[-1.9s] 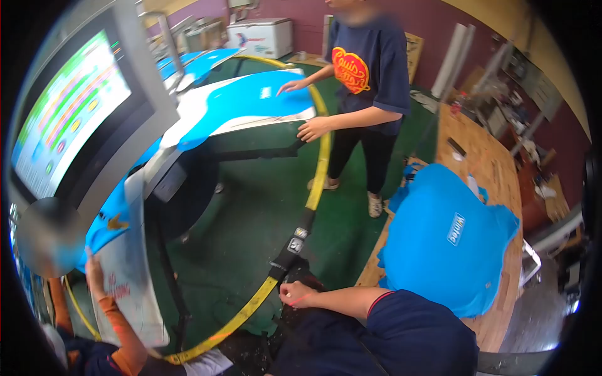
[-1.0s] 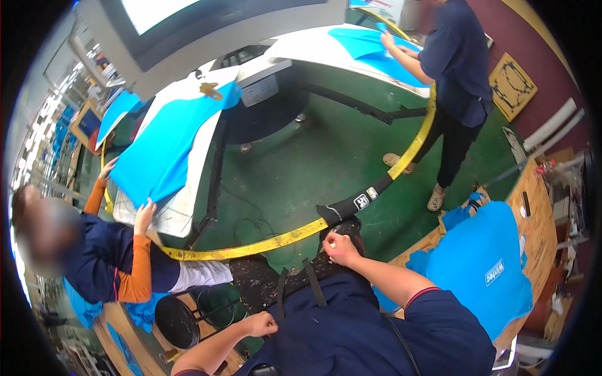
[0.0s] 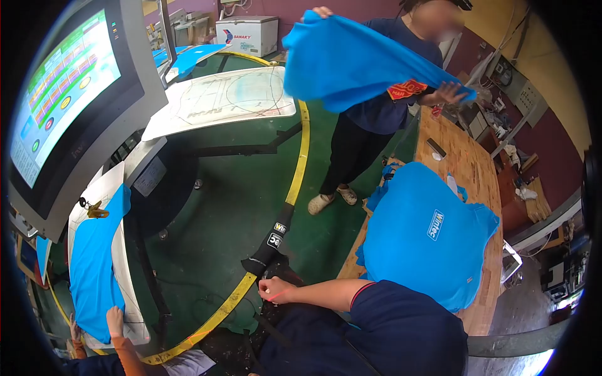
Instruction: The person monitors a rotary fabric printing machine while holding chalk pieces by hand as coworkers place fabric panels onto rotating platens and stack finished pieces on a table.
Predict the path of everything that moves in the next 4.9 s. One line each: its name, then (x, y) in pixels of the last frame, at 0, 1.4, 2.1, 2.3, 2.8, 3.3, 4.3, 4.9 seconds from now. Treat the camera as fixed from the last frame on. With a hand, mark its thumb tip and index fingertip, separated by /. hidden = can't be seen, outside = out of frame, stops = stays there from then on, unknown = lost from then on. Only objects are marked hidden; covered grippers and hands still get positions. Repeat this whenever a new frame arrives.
left hand: (139, 319)/(139, 323) outside (255, 372)/outside (249, 365)/(245, 372) (250, 367)/(248, 373) outside stops

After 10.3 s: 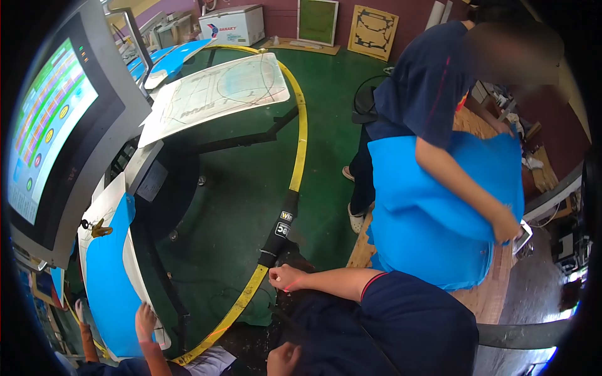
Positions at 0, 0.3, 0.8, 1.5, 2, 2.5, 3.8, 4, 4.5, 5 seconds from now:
white chalk pieces: hidden hidden hidden (276, 308) (221, 329) hidden (234, 327) stops
left hand: (300, 349)/(296, 348) (302, 332)/(295, 333) (325, 311)/(315, 302) (283, 305)/(269, 287) (223, 321)/(208, 314) (243, 327)/(239, 326) (236, 326)/(236, 328) stops

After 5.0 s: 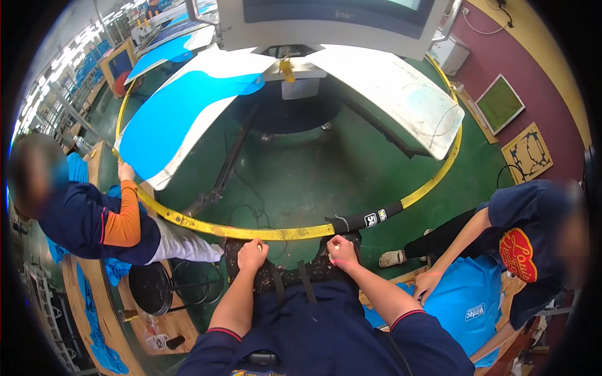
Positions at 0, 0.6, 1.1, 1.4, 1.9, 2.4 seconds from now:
right hand: (327, 243)/(331, 246) (326, 244)/(329, 246) (326, 245)/(329, 249) (327, 247)/(329, 250) (325, 249)/(332, 233) (323, 246)/(331, 231)

